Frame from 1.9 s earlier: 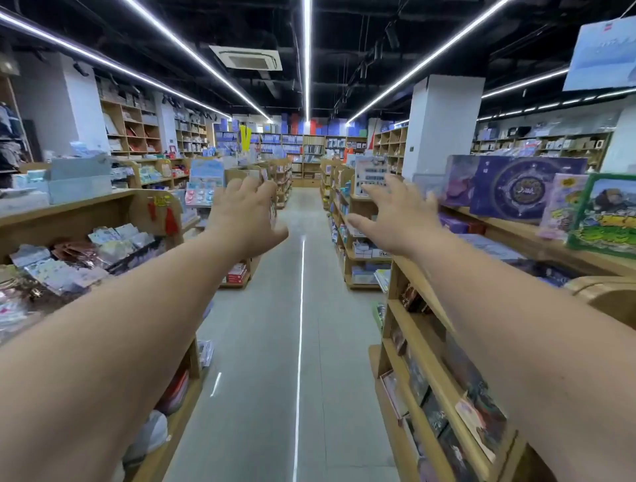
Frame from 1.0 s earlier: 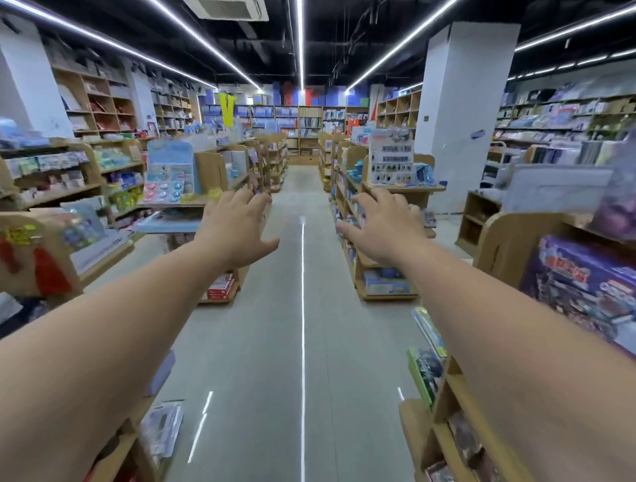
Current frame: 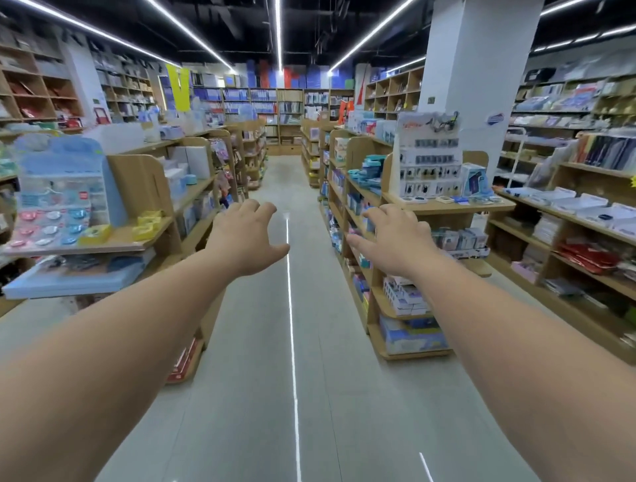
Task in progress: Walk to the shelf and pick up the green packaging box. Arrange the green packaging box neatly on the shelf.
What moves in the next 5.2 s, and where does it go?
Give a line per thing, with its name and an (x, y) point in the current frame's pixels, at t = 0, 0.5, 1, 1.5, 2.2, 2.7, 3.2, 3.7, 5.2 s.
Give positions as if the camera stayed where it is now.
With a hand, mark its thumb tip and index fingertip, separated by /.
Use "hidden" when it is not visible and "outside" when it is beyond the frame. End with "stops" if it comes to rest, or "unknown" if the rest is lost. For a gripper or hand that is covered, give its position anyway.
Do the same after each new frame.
green packaging box: hidden hidden (381, 156) (381, 156) (381, 156) (381, 154) (375, 153) (382, 169) (419, 185)
left hand: (291, 243)/(274, 206) (321, 189)/(310, 174) (318, 173)/(313, 165) (337, 178)/(335, 172) (361, 168)/(361, 166) (375, 158)/(380, 154) (369, 152)/(373, 152) (380, 167)/(384, 168) (410, 188)/(420, 187)
right hand: (348, 232)/(366, 210) (349, 183)/(358, 177) (337, 173)/(348, 173) (350, 182)/(358, 183) (368, 168)/(375, 168) (374, 155)/(383, 155) (379, 150)/(385, 156) (381, 169)/(394, 170) (409, 192)/(422, 190)

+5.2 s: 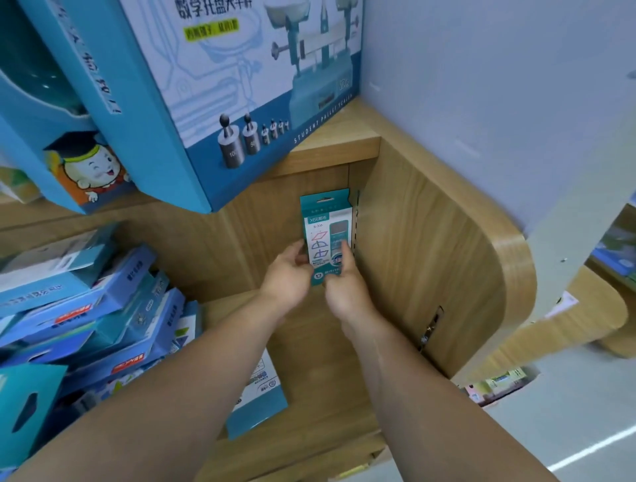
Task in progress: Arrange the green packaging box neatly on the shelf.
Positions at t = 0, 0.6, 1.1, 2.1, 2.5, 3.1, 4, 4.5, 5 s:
green packaging box: (328, 237) (327, 219) stops
green packaging box: (25, 409) (25, 409) outside outside (233, 317) (319, 277) (331, 246) (387, 325) (387, 325)
left hand: (316, 266)/(306, 239) (191, 299)/(193, 282) outside outside (140, 333)/(169, 335) (297, 269)/(300, 274) (310, 248)/(303, 243) (219, 284)/(219, 274) outside
right hand: (325, 278)/(337, 238) (206, 305)/(204, 284) outside/(12, 375) outside (189, 349)/(224, 307) (332, 306)/(344, 270) (327, 280)/(340, 245) (242, 292)/(237, 272) outside

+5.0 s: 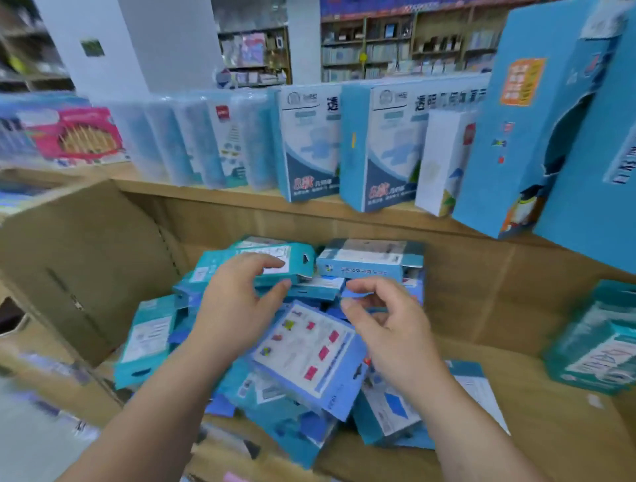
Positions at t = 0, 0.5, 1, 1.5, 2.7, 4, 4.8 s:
green packaging box: (601, 353) (601, 353) (601, 353) (601, 353) (582, 418) (550, 355) (559, 310)
green packaging box: (263, 261) (282, 265) (299, 276) (493, 328) (514, 367) (609, 405) (602, 377)
left hand: (287, 283)/(280, 269) (254, 292)/(258, 242) (260, 285)/(292, 262) (530, 336)/(522, 331) (532, 364)/(529, 358) (609, 416)/(602, 369) (589, 370)/(570, 309)
right hand: (344, 298)/(345, 288) (292, 284)/(309, 267) (291, 264)/(333, 243) (552, 327)/(603, 302) (626, 453)/outside outside (583, 412)/outside

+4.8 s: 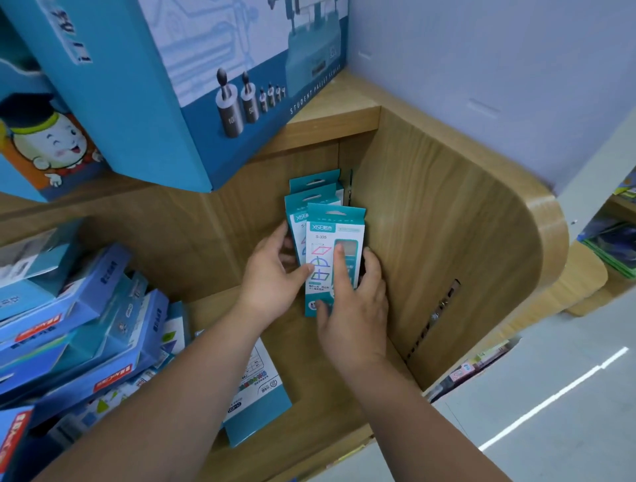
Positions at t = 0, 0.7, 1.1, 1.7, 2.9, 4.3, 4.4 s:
green packaging box: (298, 214) (319, 193) (319, 194) (319, 194) (317, 193) (322, 214) (322, 214)
green packaging box: (333, 258) (325, 244) (326, 246) (333, 246) (332, 247) (338, 252) (339, 253)
left hand: (313, 265)/(287, 217) (310, 239)/(292, 210) (306, 242)/(292, 229) (310, 247)/(294, 231) (317, 237)/(293, 220) (320, 257)/(294, 227) (317, 255)/(289, 226)
right hand: (320, 301)/(345, 242) (324, 282)/(337, 227) (327, 280)/(337, 234) (330, 286)/(339, 238) (340, 300)/(338, 248) (345, 301)/(345, 253) (345, 298)/(344, 251)

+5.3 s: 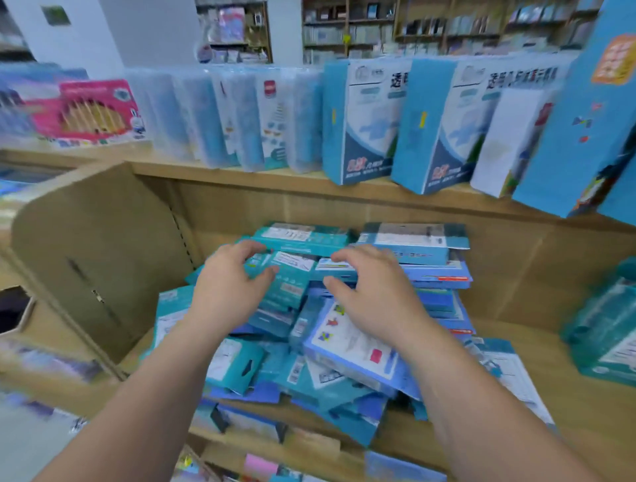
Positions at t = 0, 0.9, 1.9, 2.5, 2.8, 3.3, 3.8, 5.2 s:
green packaging box: (301, 238) (316, 233) (338, 257) (354, 259) (348, 262) (337, 254) (349, 301) (608, 379)
green packaging box: (285, 280) (285, 280) (285, 280) (284, 258) (274, 265) (213, 269) (278, 340) outside
left hand: (277, 267)/(264, 253) (298, 236)/(303, 220) (274, 268)/(259, 253) (293, 290)/(280, 264) (273, 291)/(265, 254) (194, 259)/(214, 259) (273, 352)/(293, 315) outside
right hand: (325, 274)/(331, 254) (338, 255)/(345, 229) (343, 247)/(354, 251) (359, 248)/(369, 254) (348, 252)/(361, 258) (338, 246)/(343, 247) (389, 319)/(375, 307) outside

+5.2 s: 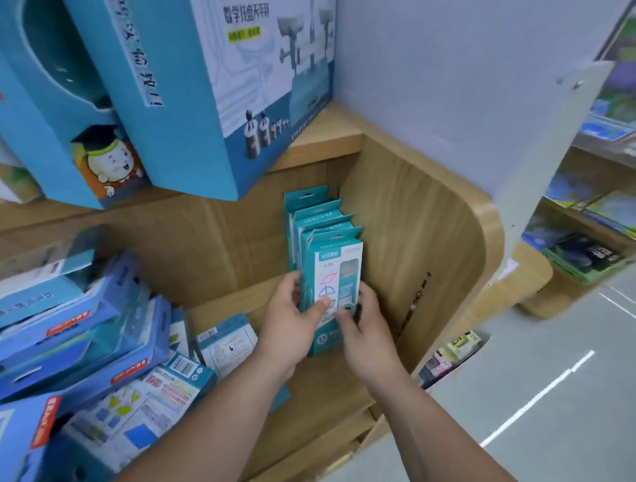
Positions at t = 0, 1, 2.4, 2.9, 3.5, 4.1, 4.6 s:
green packaging box: (334, 288) (328, 269) (333, 256) (333, 256) hidden hidden hidden
green packaging box: (318, 238) (327, 223) (333, 238) hidden hidden hidden hidden
left hand: (325, 300)/(313, 274) (316, 266)/(299, 245) (163, 372)/(145, 348) outside outside outside outside
right hand: (341, 307)/(341, 281) (330, 294)/(344, 250) (205, 354)/(205, 311) outside outside outside outside

